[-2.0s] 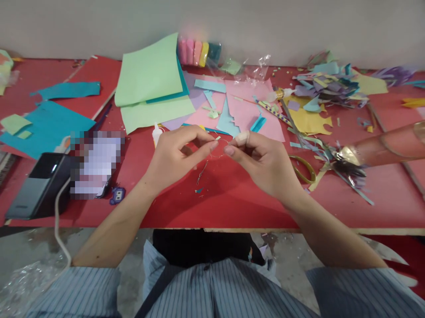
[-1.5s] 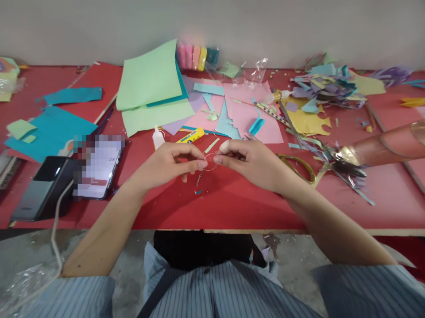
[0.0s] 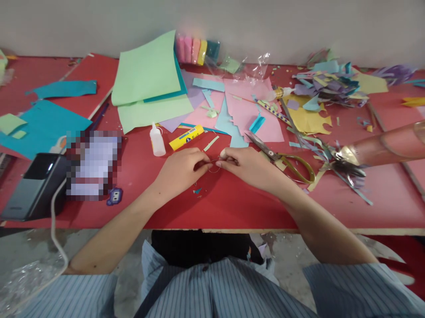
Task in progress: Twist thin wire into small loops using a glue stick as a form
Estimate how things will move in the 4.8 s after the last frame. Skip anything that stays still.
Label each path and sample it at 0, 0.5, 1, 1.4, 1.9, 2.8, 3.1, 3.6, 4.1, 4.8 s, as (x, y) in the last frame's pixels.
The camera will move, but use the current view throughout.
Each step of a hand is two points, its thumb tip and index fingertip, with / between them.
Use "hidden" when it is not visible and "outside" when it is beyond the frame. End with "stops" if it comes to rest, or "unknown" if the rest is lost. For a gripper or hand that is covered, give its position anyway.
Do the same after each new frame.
thin silver wire: (214, 166) (213, 166) (215, 166) (216, 165) (218, 167) (222, 172) (215, 165) (218, 163) (220, 165) (228, 166)
left hand: (210, 165)/(207, 168) (209, 166)/(206, 169) (211, 166)/(207, 170) (211, 167)/(206, 168) (237, 194)/(238, 174) (222, 181)/(219, 185) (215, 157)/(213, 159) (211, 156)/(210, 162) (218, 158)/(219, 161) (222, 162)/(227, 166)
right hand: (218, 163)/(226, 168) (217, 163)/(226, 168) (229, 143)/(231, 154) (283, 104)/(267, 119) unknown

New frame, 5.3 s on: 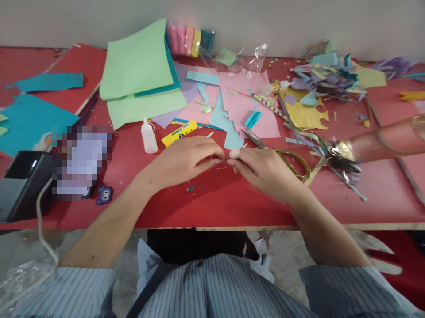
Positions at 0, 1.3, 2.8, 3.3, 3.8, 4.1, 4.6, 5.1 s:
thin silver wire: (223, 163) (224, 166) (230, 153) (230, 160) (240, 194) (238, 214) (233, 205) (224, 183)
left hand: (218, 160)/(221, 162) (224, 159)/(213, 163) (228, 151)/(226, 157) (230, 153)/(229, 156) (233, 179)/(227, 182) (233, 200)/(217, 198) (224, 223)/(218, 215) (232, 167)/(220, 178)
right hand: (231, 161)/(232, 165) (229, 161)/(236, 172) (232, 153)/(233, 162) (235, 152)/(237, 163) (234, 178)/(236, 190) (234, 202)/(234, 212) (228, 220)/(232, 234) (227, 180)/(229, 192)

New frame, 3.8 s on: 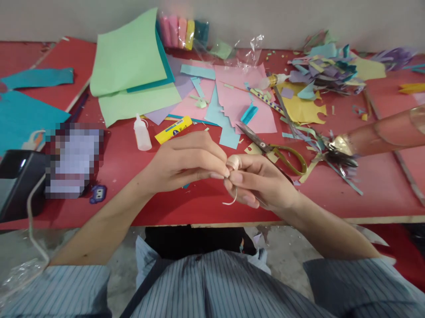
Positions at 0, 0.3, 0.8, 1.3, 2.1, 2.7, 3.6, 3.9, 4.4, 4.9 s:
thin silver wire: (232, 190) (230, 211) (226, 201) (216, 179) (224, 167) (224, 166) (222, 171) (220, 173) (223, 168) (221, 166)
left hand: (224, 175)/(220, 178) (223, 197)/(210, 194) (215, 220)/(211, 212) (225, 163)/(213, 174) (223, 161)/(227, 166) (219, 155)/(217, 164) (224, 174)/(215, 175) (215, 174)/(213, 180) (221, 172)/(214, 174) (224, 164)/(222, 168)
right hand: (227, 174)/(228, 186) (226, 198)/(226, 209) (220, 217)/(225, 231) (219, 177)/(222, 188) (224, 160)/(230, 173) (226, 159)/(228, 171) (221, 168)/(229, 177) (218, 175)/(228, 179) (225, 164)/(229, 176) (222, 167)/(224, 177)

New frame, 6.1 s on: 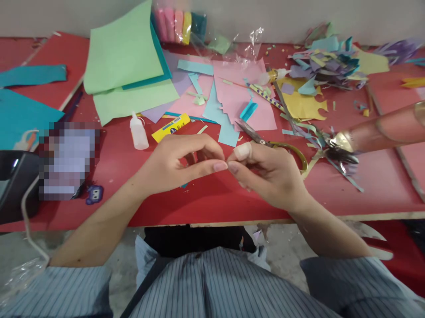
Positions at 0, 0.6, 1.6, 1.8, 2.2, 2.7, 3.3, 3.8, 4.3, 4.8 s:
thin silver wire: (227, 164) (221, 174) (222, 162) (223, 164) (227, 168) (228, 190) (225, 157) (224, 154) (221, 151) (220, 149)
left hand: (228, 163)/(222, 165) (221, 178)/(215, 181) (226, 168)/(221, 171) (223, 167)/(218, 169) (227, 169)/(219, 173) (216, 196)/(214, 208) (203, 135)/(205, 147) (201, 146)/(197, 155) (204, 149)/(199, 153) (196, 151)/(189, 161)
right hand: (227, 164)/(234, 174) (223, 174)/(234, 185) (229, 168)/(231, 178) (228, 171)/(229, 179) (229, 173)/(231, 184) (231, 195)/(240, 208) (235, 161)/(236, 176) (232, 144)/(235, 153) (228, 142)/(224, 154) (229, 138)/(227, 149)

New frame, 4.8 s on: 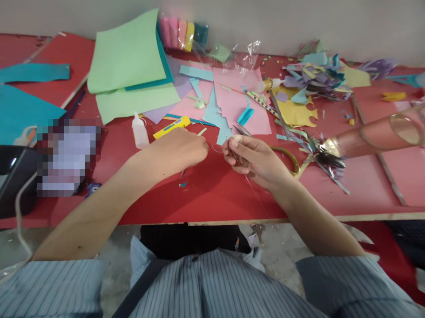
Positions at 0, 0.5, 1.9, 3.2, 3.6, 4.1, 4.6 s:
thin silver wire: (219, 151) (217, 156) (229, 155) (228, 152) (218, 155) stops
left hand: (196, 152)/(189, 162) (191, 152)/(190, 156) (212, 157)/(210, 167) (201, 156)/(198, 162) (199, 154)/(205, 157) (211, 147)/(214, 148) (214, 147)/(217, 149)
right hand: (228, 140)/(226, 151) (226, 145)/(226, 155) (237, 140)/(234, 152) (237, 140)/(236, 148) (226, 146)/(227, 155) (218, 153)/(220, 165) (222, 151)/(223, 161)

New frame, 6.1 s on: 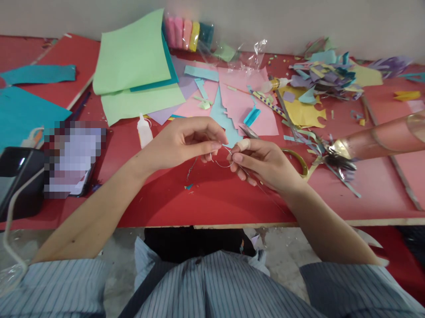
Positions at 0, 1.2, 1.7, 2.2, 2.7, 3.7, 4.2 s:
thin silver wire: (224, 157) (229, 164) (229, 165) (227, 164) (228, 162) (227, 157) (227, 158)
left hand: (220, 147)/(223, 147) (222, 158)/(228, 162) (226, 163)/(229, 162) (227, 161)/(229, 160) (226, 158)/(223, 160) (225, 146)/(216, 154) (222, 143)/(216, 150)
right hand: (231, 154)/(234, 158) (235, 168)/(238, 168) (234, 167)/(236, 168) (233, 162)/(235, 166) (233, 157)/(235, 162) (233, 151)/(237, 157) (233, 152)/(236, 159)

